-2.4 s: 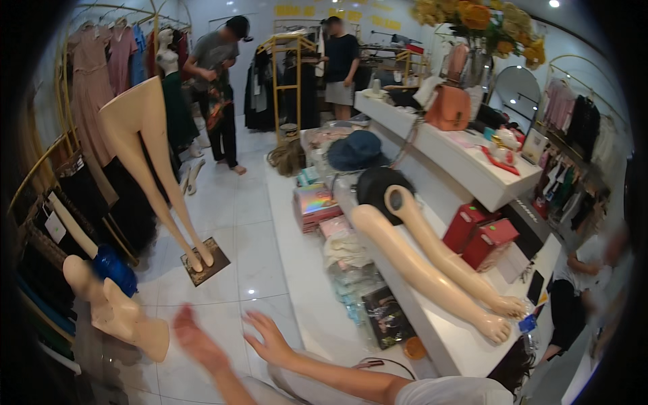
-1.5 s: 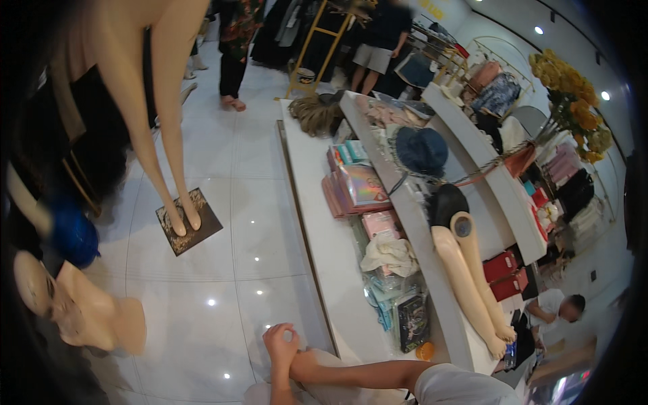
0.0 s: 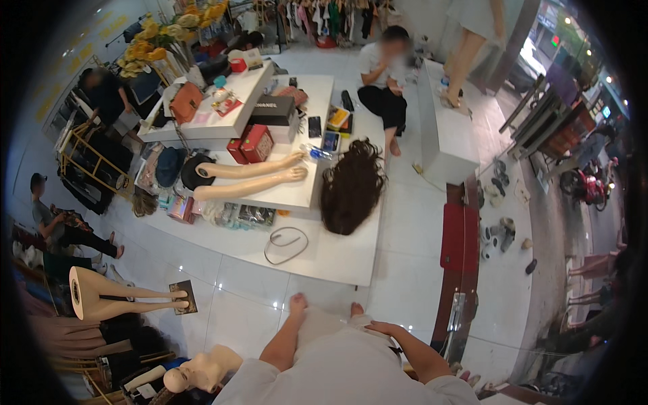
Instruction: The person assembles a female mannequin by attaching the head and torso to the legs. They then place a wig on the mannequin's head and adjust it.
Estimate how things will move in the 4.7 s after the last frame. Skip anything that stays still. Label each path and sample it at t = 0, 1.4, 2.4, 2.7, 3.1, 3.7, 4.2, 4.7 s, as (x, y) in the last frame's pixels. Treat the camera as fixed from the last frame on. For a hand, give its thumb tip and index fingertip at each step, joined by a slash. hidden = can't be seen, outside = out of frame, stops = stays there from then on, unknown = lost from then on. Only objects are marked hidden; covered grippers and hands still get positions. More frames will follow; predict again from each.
long dark brown wig: (352, 188) (352, 188) (347, 187) (333, 219) (270, 318) (181, 330) (117, 250) (100, 206)
left hand: (305, 296)/(301, 295) (342, 275)/(342, 275) (339, 218)/(344, 210) (337, 232)/(337, 232) (249, 320)/(259, 318) (163, 332)/(168, 331) (100, 268)/(103, 257) (92, 191)/(93, 195)
right hand: (365, 326)/(370, 323) (415, 273)/(415, 264) (417, 264)/(416, 255) (401, 280)/(404, 272) (357, 303)/(357, 296) (363, 267)/(367, 267) (211, 212)/(212, 209) (116, 222)/(115, 222)

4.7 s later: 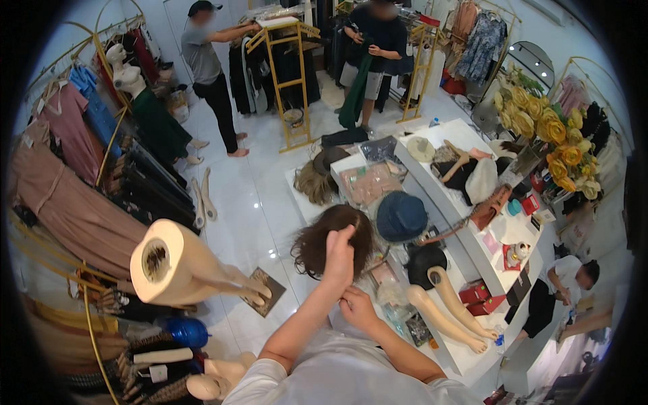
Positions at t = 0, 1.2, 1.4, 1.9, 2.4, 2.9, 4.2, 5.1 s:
long dark brown wig: (326, 241) (336, 146) (331, 140) (340, 133) (337, 140) (331, 133) (374, 143) (390, 125)
left hand: (349, 227)/(345, 237) (324, 93)/(332, 94) (317, 85)/(327, 88) (325, 80)/(333, 87) (319, 72)/(332, 79) (325, 64)/(340, 79) (325, 92)/(339, 89) (352, 82)/(360, 83)
right hand: (344, 301)/(339, 296) (334, 188)/(342, 172) (379, 148)/(387, 136) (310, 134)/(308, 130) (357, 126)/(364, 113) (359, 112)/(360, 103) (366, 91)/(367, 98) (389, 93)/(391, 93)

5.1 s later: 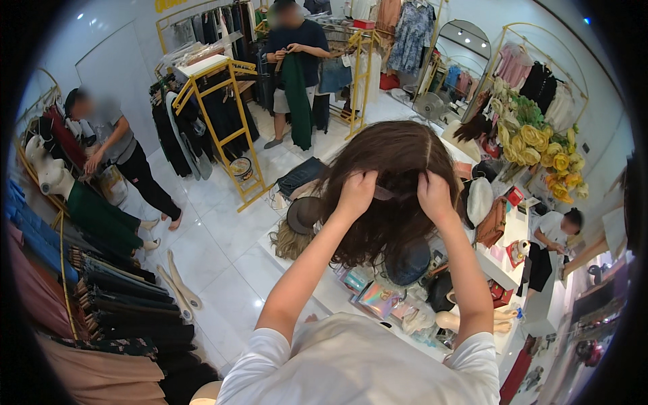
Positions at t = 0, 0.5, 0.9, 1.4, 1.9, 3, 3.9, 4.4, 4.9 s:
long dark brown wig: (390, 182) (377, 178) (369, 176) (357, 177) (342, 195) (290, 218) (259, 232) (268, 200) (363, 205)
left hand: (374, 169)/(377, 163) (352, 168)/(351, 160) (344, 162)/(343, 154) (365, 197)/(363, 183) (324, 193)/(329, 181) (291, 214)/(291, 208) (274, 221)/(271, 214) (275, 175)/(270, 166) (374, 221)/(371, 210)
right hand: (421, 174)/(419, 170) (426, 164)/(418, 151) (419, 158)/(409, 144) (384, 166)/(384, 150) (376, 199)/(363, 185) (314, 239)/(305, 217) (274, 197)/(269, 188) (293, 145)/(279, 148) (444, 193)/(430, 185)

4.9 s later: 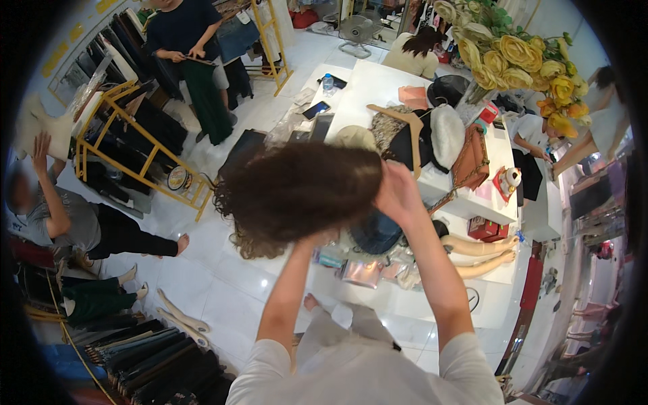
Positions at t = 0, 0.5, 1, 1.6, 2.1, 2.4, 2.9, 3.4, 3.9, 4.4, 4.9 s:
long dark brown wig: (299, 192) (363, 218) (364, 220) (351, 221) stops
left hand: (321, 203)/(313, 191) (392, 235)/(390, 225) (407, 246)/(406, 236) (398, 284)/(399, 274) (418, 287)/(425, 276) (401, 304)/(409, 284) (370, 307)/(361, 283) (344, 305)/(346, 296) (352, 340)/(354, 337) (375, 342)/(376, 337) (391, 352)/(394, 347)
right hand: (395, 166)/(372, 158) (443, 221)/(433, 217) (441, 222)/(432, 217) (448, 233)/(444, 233) (410, 281)/(394, 278) (376, 277)/(351, 278) (342, 274)/(315, 280) (343, 302)/(333, 260) (341, 354)/(310, 315) (373, 351)/(338, 315) (389, 365)/(347, 344)

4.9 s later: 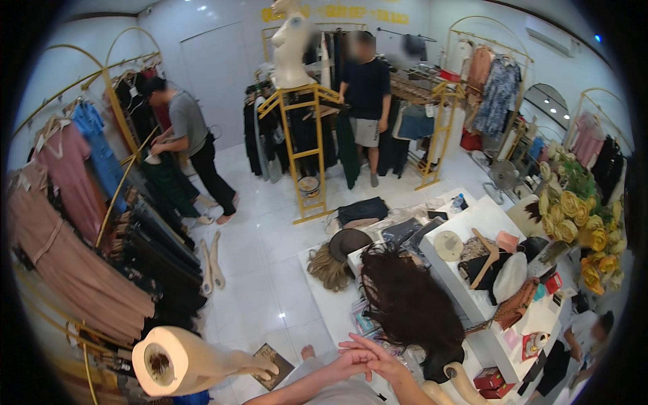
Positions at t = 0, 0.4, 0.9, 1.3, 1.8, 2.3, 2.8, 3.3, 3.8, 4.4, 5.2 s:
left hand: (372, 367)/(376, 367) (346, 396)/(348, 394) outside outside outside outside outside outside outside outside outside
right hand: (370, 363)/(351, 336) (338, 403)/(313, 367) outside outside outside/(199, 401) outside/(192, 404) outside outside outside outside outside

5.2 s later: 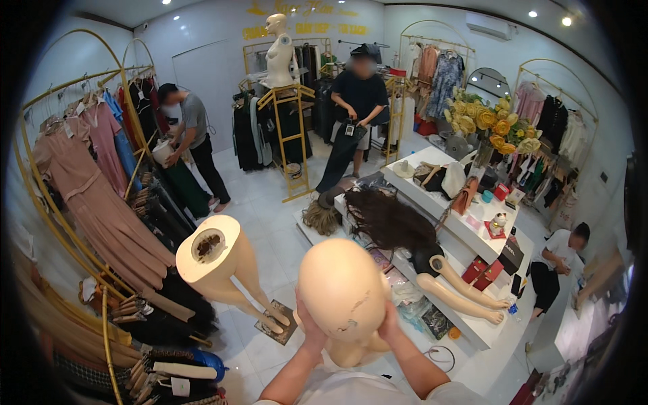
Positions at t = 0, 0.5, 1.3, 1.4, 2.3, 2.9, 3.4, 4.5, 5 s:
bald mannequin torso with head: (344, 309) (397, 307) (350, 288) (333, 282) (293, 305) (321, 250) (316, 234) (286, 219) (258, 209)
left hand: (317, 304)/(314, 284) (391, 287)/(389, 242) (302, 298)/(306, 296) unknown
right hand: (384, 301)/(367, 291) (393, 316)/(388, 302) (340, 279)/(339, 264) (331, 275)/(332, 259) (361, 311)/(364, 272) (386, 258)/(372, 246) (380, 258)/(361, 259) (356, 229)/(337, 233) (341, 241)/(335, 216)

